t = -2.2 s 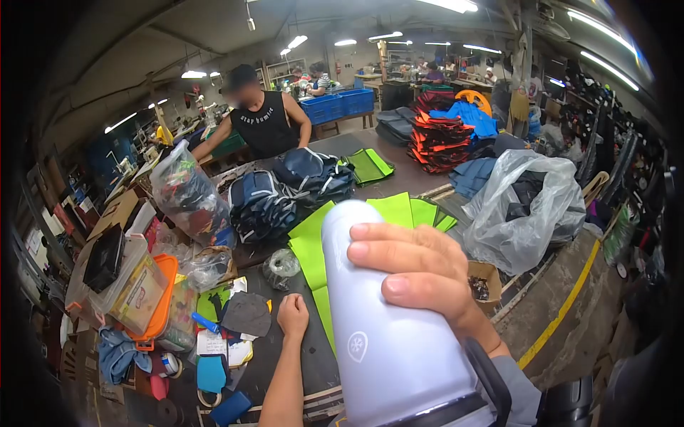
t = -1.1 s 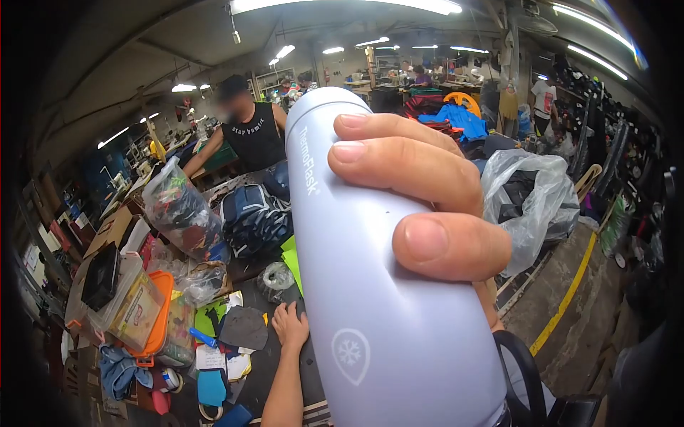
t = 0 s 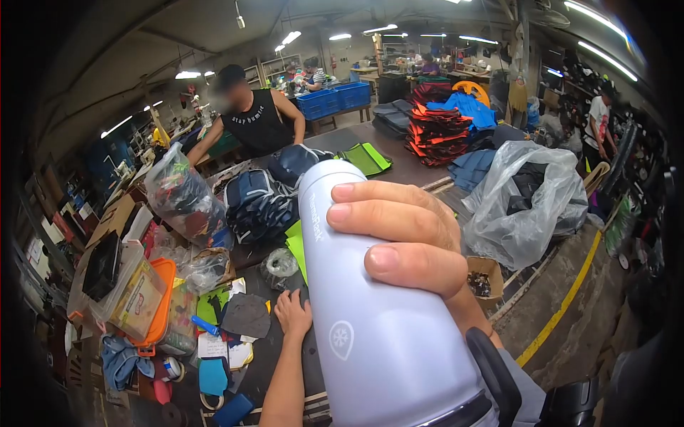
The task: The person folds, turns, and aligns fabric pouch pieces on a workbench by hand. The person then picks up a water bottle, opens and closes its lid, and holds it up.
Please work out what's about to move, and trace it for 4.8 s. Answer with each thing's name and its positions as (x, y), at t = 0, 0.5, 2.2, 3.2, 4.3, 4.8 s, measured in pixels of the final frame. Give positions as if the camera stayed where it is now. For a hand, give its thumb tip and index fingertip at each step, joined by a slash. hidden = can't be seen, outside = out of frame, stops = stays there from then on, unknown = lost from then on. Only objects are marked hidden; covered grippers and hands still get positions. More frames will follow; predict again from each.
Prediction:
lavender water bottle with black lid: (383, 310) (399, 280) (448, 273) (423, 281) (411, 292) (387, 341)
right hand: (337, 276)/(342, 255) (339, 264)/(400, 229) (405, 259)/(427, 227) (393, 279)/(409, 236) (369, 287)/(402, 242) (361, 325)/(370, 293)

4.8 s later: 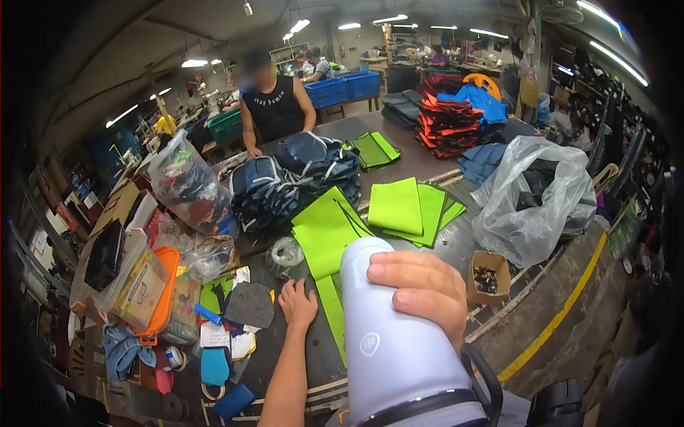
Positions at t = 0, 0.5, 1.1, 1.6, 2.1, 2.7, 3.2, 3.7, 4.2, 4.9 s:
lavender water bottle with black lid: (398, 342) (421, 359) (463, 382) (476, 370) (485, 335) (376, 371) (329, 351) (326, 350) (318, 352) (308, 361)
right hand: (371, 323)/(382, 291) (367, 325)/(414, 307) (371, 333)/(493, 356) (362, 349)/(499, 382) (368, 284)/(538, 269) (357, 359)/(341, 328) (338, 390)/(331, 348) (331, 376)/(327, 335) (323, 376)/(317, 335) (324, 386)/(307, 348)

